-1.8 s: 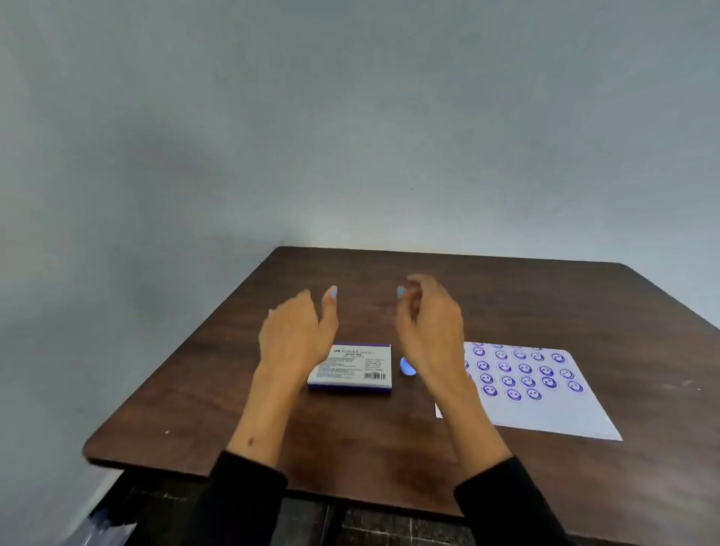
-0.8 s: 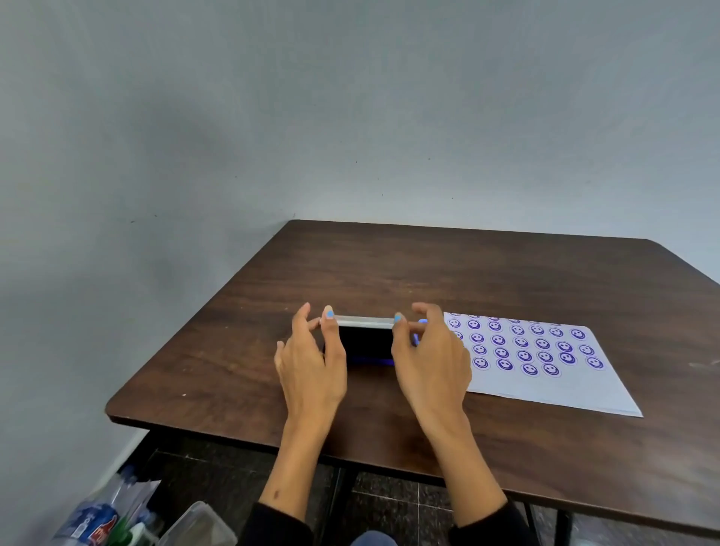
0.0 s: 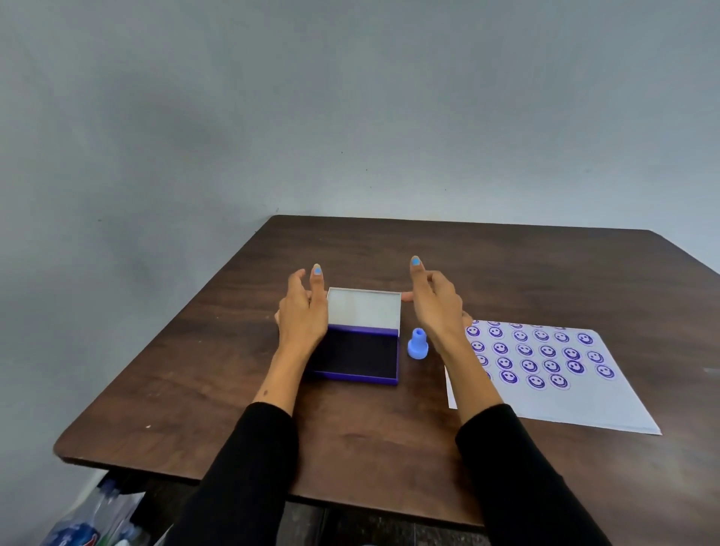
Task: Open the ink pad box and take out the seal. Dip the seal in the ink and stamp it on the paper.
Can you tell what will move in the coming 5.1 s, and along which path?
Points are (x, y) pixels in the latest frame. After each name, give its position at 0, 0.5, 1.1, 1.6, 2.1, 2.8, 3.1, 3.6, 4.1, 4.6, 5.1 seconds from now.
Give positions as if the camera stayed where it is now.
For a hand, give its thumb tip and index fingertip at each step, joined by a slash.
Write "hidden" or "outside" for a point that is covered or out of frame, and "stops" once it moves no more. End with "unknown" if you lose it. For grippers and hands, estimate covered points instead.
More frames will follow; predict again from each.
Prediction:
purple ink pad box with white hinged lid: (359, 337) (358, 354) stops
small blue stamp: (419, 342) (419, 342) (438, 296) (429, 301) (423, 304) (423, 303) (433, 296) (468, 280) (442, 289) (363, 310) (341, 350)
round blue stamp cap: (417, 353) (417, 353) (428, 301) (418, 304) (413, 307) (414, 308) (422, 322) (433, 352) stops
left hand: (316, 263)/(303, 267) (326, 280)/(318, 270) (434, 318)/(425, 291) (427, 311)/(417, 294) (419, 311)/(413, 296) (420, 314)/(410, 297) (427, 323)/(418, 313) (417, 324)/(400, 306) (323, 305)/(318, 300) (310, 315)/(308, 312) (326, 307)/(322, 306)
right hand: (420, 256)/(412, 277) (394, 305)/(411, 292) (431, 275)/(439, 282) (419, 285)/(432, 291) (420, 296)/(422, 286) (419, 303)/(419, 283) (431, 300)/(428, 277) (466, 276)/(465, 270) (449, 275)/(442, 272) (372, 298)/(371, 291) (341, 338)/(339, 325)

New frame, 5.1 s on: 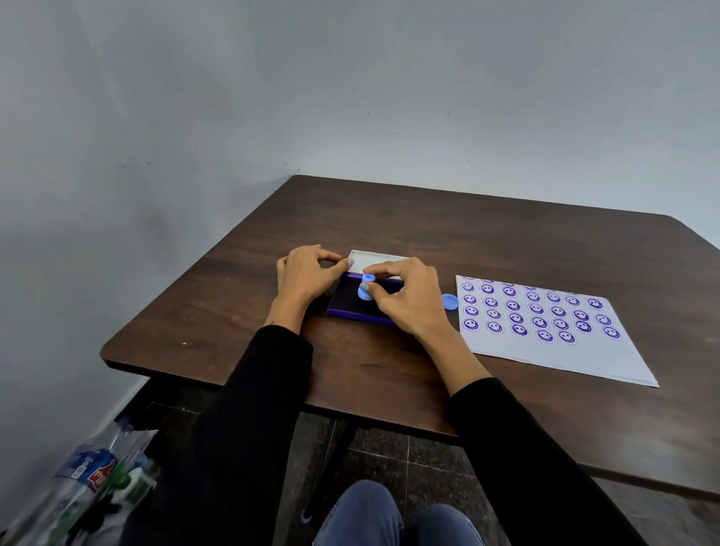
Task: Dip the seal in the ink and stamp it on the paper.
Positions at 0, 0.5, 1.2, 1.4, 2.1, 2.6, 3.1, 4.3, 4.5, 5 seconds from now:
small blue stamp: (367, 287) (366, 287) (365, 287) (367, 286) (623, 303) (620, 322) (604, 329) (596, 329) (596, 329) (651, 321)
left hand: (348, 257)/(344, 257) (349, 260)/(346, 256) (347, 259)/(346, 257) (348, 255)/(347, 254) (478, 296)/(461, 287) (583, 352)/(580, 319) stops
right hand: (364, 282)/(362, 270) (359, 282)/(364, 274) (361, 280)/(367, 269) (360, 280)/(367, 271) (621, 293)/(631, 296) (614, 314)/(626, 313) (597, 324)/(605, 321) (591, 330)/(599, 325) (587, 329)/(600, 327) (642, 310)/(649, 314)

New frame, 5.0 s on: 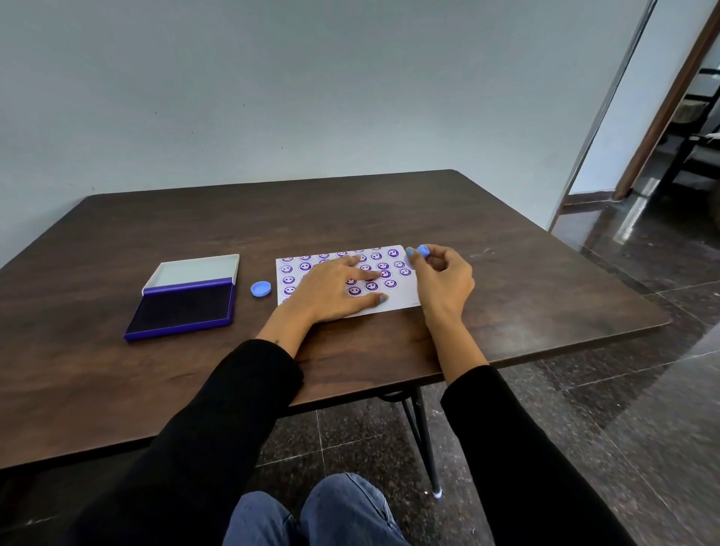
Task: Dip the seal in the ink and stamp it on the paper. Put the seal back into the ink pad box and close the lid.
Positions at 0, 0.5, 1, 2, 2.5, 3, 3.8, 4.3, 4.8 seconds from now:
small blue stamp: (420, 253) (421, 253) (419, 253) (283, 194) (235, 222) (236, 226) (236, 231) stops
round blue stamp cap: (261, 289) (261, 289) (246, 273) (217, 239) (218, 240) (219, 244) (223, 240) stops
left hand: (384, 295)/(380, 271) (282, 259)/(263, 245) (277, 290)/(255, 283) (224, 238)/(215, 222) (229, 238)/(218, 230) (233, 240)/(221, 232) (230, 239)/(223, 222) stops
right hand: (411, 247)/(418, 249) (413, 246)/(421, 247) (411, 247)/(419, 249) (278, 193)/(284, 185) (232, 217)/(239, 215) (230, 221)/(238, 218) (228, 222)/(239, 224) (238, 224)/(237, 224) (232, 230)/(235, 226)

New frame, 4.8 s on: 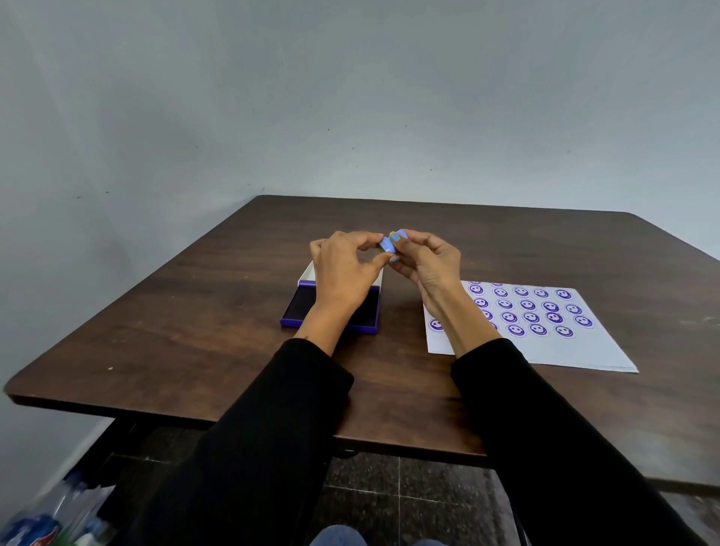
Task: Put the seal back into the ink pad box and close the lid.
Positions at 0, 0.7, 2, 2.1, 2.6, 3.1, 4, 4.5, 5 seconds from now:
purple ink pad box with white hinged lid: (359, 310) (359, 310) (326, 299) (325, 299) (333, 290) (335, 285) (332, 306) (332, 301) (340, 299)
small blue stamp: (394, 241) (403, 249) hidden hidden hidden hidden hidden hidden (407, 275)
left hand: (392, 246)/(382, 230) (406, 255)/(388, 232) (299, 220)/(303, 269) (299, 220)/(305, 267) (280, 204)/(300, 253) (297, 261)/(301, 244) (283, 264)/(298, 260) (326, 271)/(309, 268) (324, 274)/(310, 266)
right hand: (392, 238)/(396, 235) (404, 242)/(407, 236) (351, 253)/(377, 258) (351, 253)/(377, 257) (372, 261)/(384, 246) (379, 257)/(394, 243) (349, 272)/(361, 274) (329, 315)/(343, 288) (398, 270)/(401, 253)

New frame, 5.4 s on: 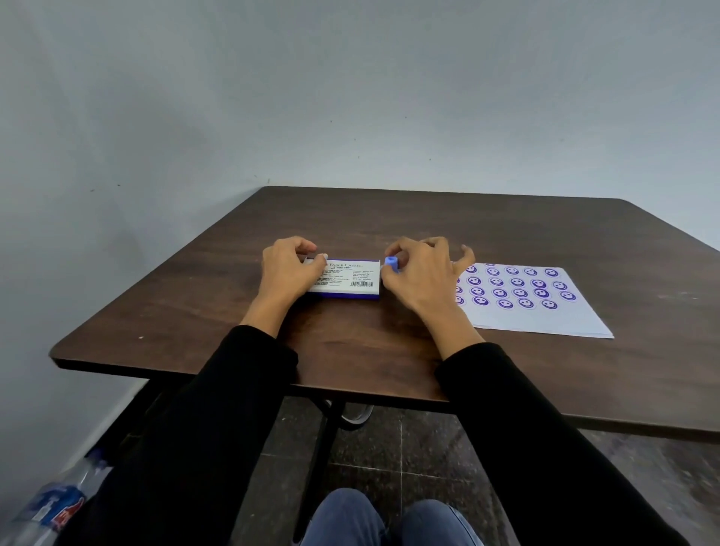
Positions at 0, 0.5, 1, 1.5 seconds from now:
left hand: (324, 255)/(315, 249) (336, 253)/(318, 235) (347, 267)/(337, 249) (351, 249)/(331, 222)
right hand: (391, 260)/(389, 252) (446, 278)/(463, 267) (391, 273)/(380, 259) (413, 265)/(413, 244)

